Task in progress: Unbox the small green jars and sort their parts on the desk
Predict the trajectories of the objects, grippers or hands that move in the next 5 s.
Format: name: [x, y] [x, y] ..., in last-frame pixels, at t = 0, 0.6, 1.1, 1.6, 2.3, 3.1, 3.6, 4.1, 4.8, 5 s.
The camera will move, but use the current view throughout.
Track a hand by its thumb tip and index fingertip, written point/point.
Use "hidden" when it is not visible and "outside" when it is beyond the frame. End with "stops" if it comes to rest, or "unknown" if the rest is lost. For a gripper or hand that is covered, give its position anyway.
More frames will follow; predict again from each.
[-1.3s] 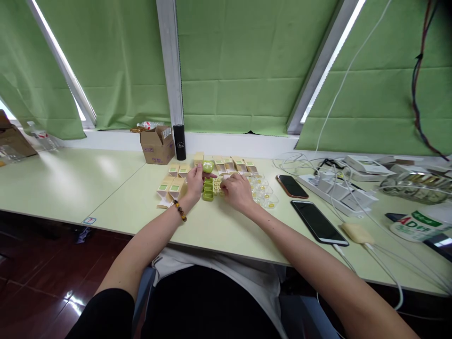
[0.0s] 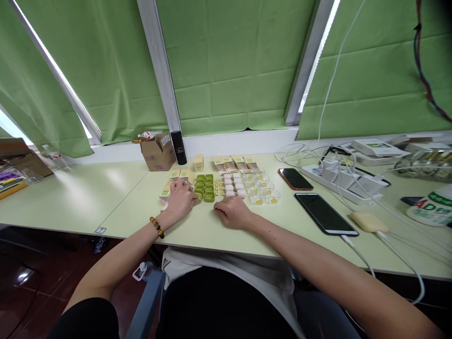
small yellow carton: [198, 165] [198, 165] [198, 165] [199, 160] [213, 154] [230, 209] [227, 205] [225, 179] [223, 183] [224, 183]
left hand: [197, 198]/[197, 202] [199, 200]/[196, 207] [194, 176]/[194, 178] [208, 171]/[204, 165] [212, 161]/[213, 156] [225, 219]/[228, 189] [227, 216]/[223, 189] [221, 189]/[218, 171] [220, 190]/[223, 180] [219, 190]/[225, 183]
right hand: [219, 210]/[217, 212] [218, 210]/[218, 213] [217, 211]/[220, 215] [217, 212]/[219, 215] [225, 192]/[223, 193] [239, 179]/[235, 178] [239, 179]/[234, 178] [239, 176]/[236, 172] [226, 188]/[227, 171] [228, 189]/[226, 171]

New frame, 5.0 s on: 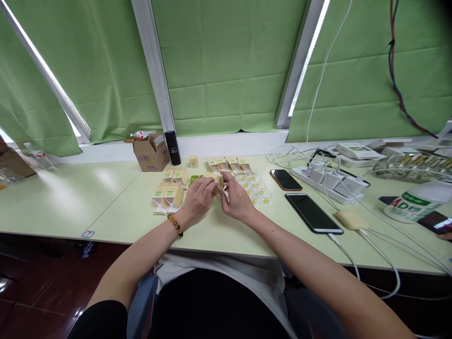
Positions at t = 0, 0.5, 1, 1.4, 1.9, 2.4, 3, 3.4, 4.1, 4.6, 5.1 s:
small yellow carton: [218, 184] [219, 184] [220, 184] [220, 183] [216, 182] [216, 181] [213, 181] [202, 174] [201, 172] [214, 179] [218, 175]
clear plastic jar: hidden hidden hidden hidden hidden hidden [218, 182] [223, 189] [217, 214] stops
green square lid: hidden hidden hidden hidden hidden hidden [223, 180] [226, 187] [217, 208] stops
left hand: [213, 191]/[218, 184] [215, 194]/[219, 184] [214, 194]/[218, 183] [214, 193]/[217, 184] [214, 193]/[215, 173] [210, 191]/[215, 173] [210, 190]/[215, 173] [200, 181]/[198, 164] [195, 172]/[199, 167] [206, 178]/[208, 170] [215, 189]/[213, 171]
right hand: [221, 190]/[220, 172] [222, 192]/[221, 173] [224, 189]/[222, 174] [234, 178]/[231, 167] [231, 185]/[219, 179] [223, 184]/[220, 185] [226, 178]/[228, 180] [228, 178]/[231, 182] [218, 195]/[218, 196] [217, 185]/[215, 183] [223, 178]/[224, 177]

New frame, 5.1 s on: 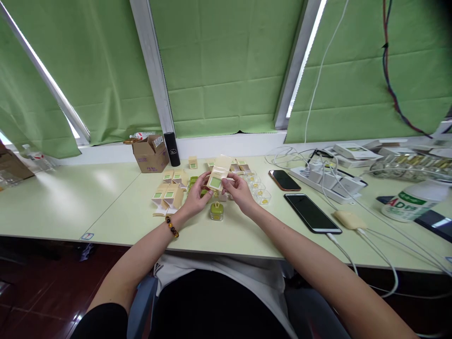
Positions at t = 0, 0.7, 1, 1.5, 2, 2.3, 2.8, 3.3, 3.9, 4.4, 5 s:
small yellow carton: [218, 176] [216, 178] [216, 177] [217, 176] [217, 177] [218, 176] [217, 177] [221, 179] [218, 183] [207, 152] [201, 161]
left hand: [215, 190]/[212, 172] [213, 191]/[210, 174] [214, 194]/[210, 174] [214, 191]/[211, 172] [214, 190]/[211, 174] [211, 188]/[212, 175] [209, 184]/[209, 173] [210, 183]/[210, 180] [205, 187]/[202, 184] [196, 163]/[193, 167] [203, 163]/[197, 164]

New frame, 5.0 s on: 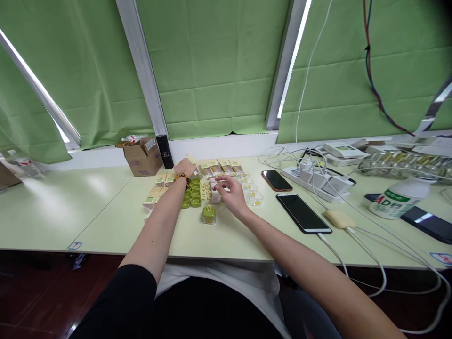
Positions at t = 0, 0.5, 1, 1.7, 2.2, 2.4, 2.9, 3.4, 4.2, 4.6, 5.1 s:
clear plastic jar: [209, 218] [209, 218] [209, 217] [209, 188] [210, 188] [210, 184] [210, 188] [208, 192] [215, 181] [252, 198] [259, 210]
green square lid: [209, 212] [209, 212] [210, 211] [209, 185] [206, 188] [209, 181] [210, 185] [205, 191] [192, 180] stops
left hand: [196, 165]/[191, 166] [190, 164]/[188, 165] [210, 226]/[215, 209] [211, 193]/[211, 178] [204, 191]/[207, 178] [208, 192]/[208, 175] [210, 190]/[207, 179] [205, 186]/[204, 187] [191, 175]/[190, 178] [194, 176]/[191, 180] [195, 177]/[192, 180]
right hand: [216, 185]/[215, 181] [219, 182]/[220, 178] [223, 181]/[223, 176] [217, 182]/[214, 181] [210, 193]/[216, 176] [213, 189]/[218, 176] [212, 191]/[210, 182] [205, 199]/[207, 187] [218, 186]/[220, 173] [260, 201]/[260, 203] [270, 214]/[266, 213]

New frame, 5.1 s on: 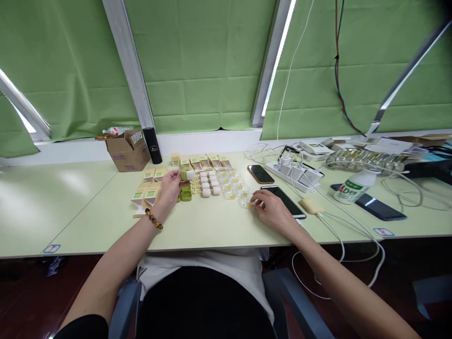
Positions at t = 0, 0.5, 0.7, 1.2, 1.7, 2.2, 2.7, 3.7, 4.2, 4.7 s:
green square lid: [184, 175] [188, 177] [188, 178] [201, 179] [203, 178] [202, 178] [203, 182] [202, 180] [207, 172] [220, 162]
white rounded insert: [191, 175] [192, 177] [190, 176] [199, 175] [197, 180] [196, 182] [198, 185] [195, 179] [181, 166] [190, 170]
left hand: [185, 171]/[182, 174] [194, 176]/[191, 175] [195, 178]/[192, 175] [192, 177]/[192, 168] [199, 185]/[203, 175] [199, 185]/[202, 176] [201, 187]/[202, 180] [197, 184]/[198, 174] [176, 165]/[181, 162] [191, 172]/[189, 166]
right hand: [256, 205]/[252, 204] [202, 187]/[200, 170] [194, 186]/[192, 170] [199, 183]/[202, 171] [201, 182]/[199, 171] [201, 181]/[197, 173] [203, 181]/[196, 176] [199, 185]/[195, 174] [207, 177]/[207, 166] [219, 166]/[221, 158]

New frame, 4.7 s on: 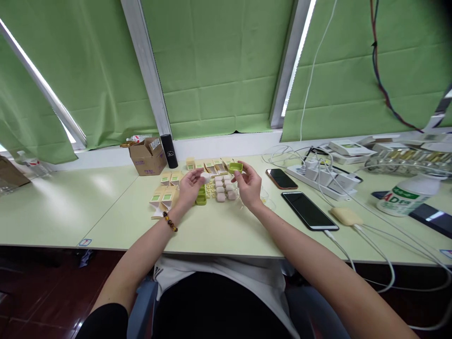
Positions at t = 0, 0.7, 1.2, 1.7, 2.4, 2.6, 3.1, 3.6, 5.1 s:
green square lid: [235, 167] [238, 166] [234, 167] [218, 181] [219, 185] [218, 185] [218, 186] [217, 186] [215, 188]
white rounded insert: [205, 175] [235, 201] [231, 199] [231, 199] [231, 199] hidden hidden hidden hidden
left hand: [206, 177]/[204, 171] [239, 206]/[234, 204] [218, 184]/[214, 188] [214, 190]/[214, 180] [212, 188]/[212, 186] [211, 187]/[214, 179] [211, 187]/[214, 184] [212, 187]/[212, 187] [217, 193]/[217, 182]
right hand: [235, 170]/[237, 163] [237, 168]/[240, 160] [234, 171]/[235, 162] [219, 188]/[224, 178] [215, 191]/[219, 179] [216, 192]/[218, 180] [215, 191]/[215, 180] [214, 192]/[214, 180] [219, 187]/[214, 188]

